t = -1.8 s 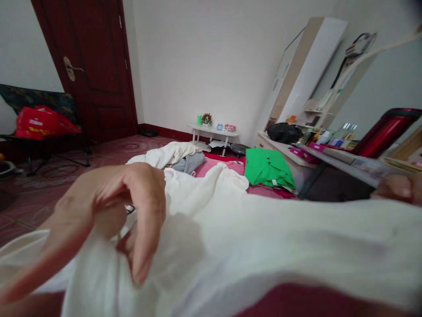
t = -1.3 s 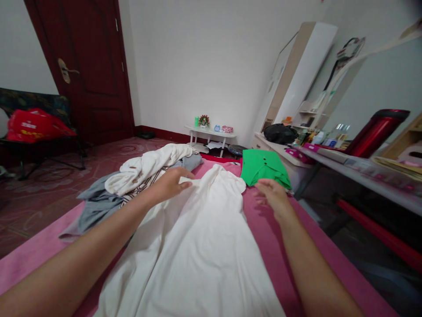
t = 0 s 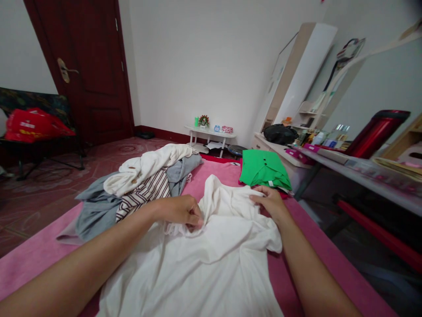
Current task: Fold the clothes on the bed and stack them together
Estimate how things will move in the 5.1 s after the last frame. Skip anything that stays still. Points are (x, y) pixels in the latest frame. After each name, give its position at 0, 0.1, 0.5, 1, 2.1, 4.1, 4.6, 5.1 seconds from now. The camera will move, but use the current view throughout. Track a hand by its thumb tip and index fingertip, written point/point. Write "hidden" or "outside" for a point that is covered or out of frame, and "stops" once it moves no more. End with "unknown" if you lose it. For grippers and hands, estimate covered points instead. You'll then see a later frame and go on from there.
white printed T-shirt: (208, 255) (208, 255) (206, 263) (207, 267) (222, 228) hidden (215, 251) (218, 239)
left hand: (205, 225)/(196, 233) (202, 215)/(196, 223) (195, 212)/(205, 195) (202, 242)/(218, 214) unknown
right hand: (252, 196)/(253, 195) (251, 197)/(253, 196) (245, 237)/(224, 214) (247, 231)/(237, 228) (374, 162)/(374, 167) unknown

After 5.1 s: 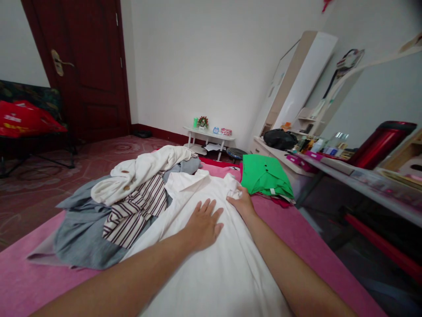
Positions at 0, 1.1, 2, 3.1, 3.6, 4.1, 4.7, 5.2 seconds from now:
white printed T-shirt: (218, 255) (220, 250) (212, 242) (208, 301) (206, 286) (201, 285) (222, 255) (228, 242)
left hand: (222, 224)/(223, 209) (223, 222)/(221, 205) (202, 176)/(203, 168) (152, 278)/(174, 251) (88, 316)/(102, 290) outside/(82, 314) (186, 215)/(189, 205) (184, 187)/(191, 165)
right hand: (227, 197)/(234, 189) (246, 190)/(242, 190) unknown

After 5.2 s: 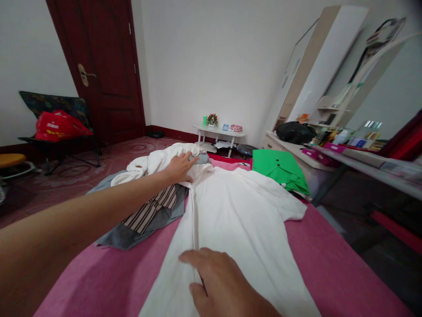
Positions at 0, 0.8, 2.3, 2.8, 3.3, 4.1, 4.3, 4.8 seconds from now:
white printed T-shirt: (234, 233) (240, 231) (227, 253) (225, 242) (226, 228) (221, 216) (221, 217) (221, 227)
right hand: (196, 288)/(181, 258) outside/(163, 308) outside outside (228, 183)/(237, 176) (212, 167)/(211, 162) (209, 167)/(210, 167) (205, 175)/(202, 167)

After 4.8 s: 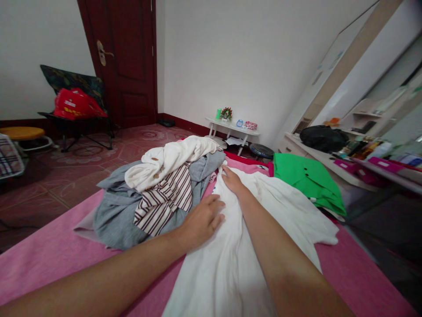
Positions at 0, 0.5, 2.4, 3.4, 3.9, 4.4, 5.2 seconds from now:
white printed T-shirt: (241, 242) (238, 258) (256, 259) (246, 282) (234, 287) (233, 257) (235, 247)
left hand: (221, 217)/(226, 208) (208, 209)/(217, 206) (258, 248)/(253, 222) (243, 220)/(249, 213) (247, 189)/(253, 188) (237, 184)/(232, 183) (259, 203)/(267, 201)
right hand: (222, 177)/(220, 167) (244, 198)/(243, 189) (321, 220)/(329, 224) unknown

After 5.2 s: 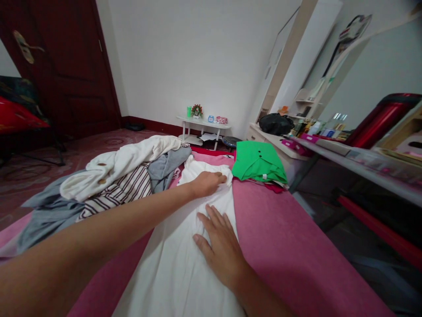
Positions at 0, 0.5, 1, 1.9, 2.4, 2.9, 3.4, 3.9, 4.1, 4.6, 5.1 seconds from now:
white printed T-shirt: (194, 229) (193, 225) (206, 219) (207, 230) (199, 243) (188, 268) (167, 296) (180, 283) (196, 228) (198, 226) (198, 217)
left hand: (217, 187)/(224, 183) (196, 170)/(193, 159) (196, 171)/(197, 164) (187, 170)/(193, 164) (184, 183)/(190, 168) (126, 268)/(161, 253) outside (149, 230)/(154, 233) (174, 187)/(173, 181) (178, 189)/(184, 177) (203, 248)/(216, 227)
right hand: (197, 236)/(198, 215) (197, 236)/(198, 216) (225, 168)/(225, 163) (217, 176)/(222, 170) (224, 192)/(224, 182) (241, 264)/(227, 240) outside unknown

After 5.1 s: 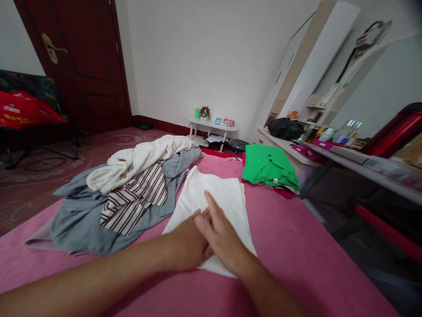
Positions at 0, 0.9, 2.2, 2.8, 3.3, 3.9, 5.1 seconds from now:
white printed T-shirt: (214, 216) (211, 227) (223, 222) (220, 182) (220, 185) (214, 198) (230, 180)
left hand: (219, 247)/(230, 227) (205, 179)/(204, 169) (217, 142)/(213, 136) (190, 194)/(200, 194) (191, 201)/(200, 199) (195, 179)/(189, 182) (210, 181)/(212, 184)
right hand: (199, 218)/(205, 191) (233, 185)/(235, 180) (270, 158)/(275, 155) (248, 202)/(243, 199) (244, 206)/(236, 205) (230, 196)/(228, 194) (238, 176)/(237, 166)

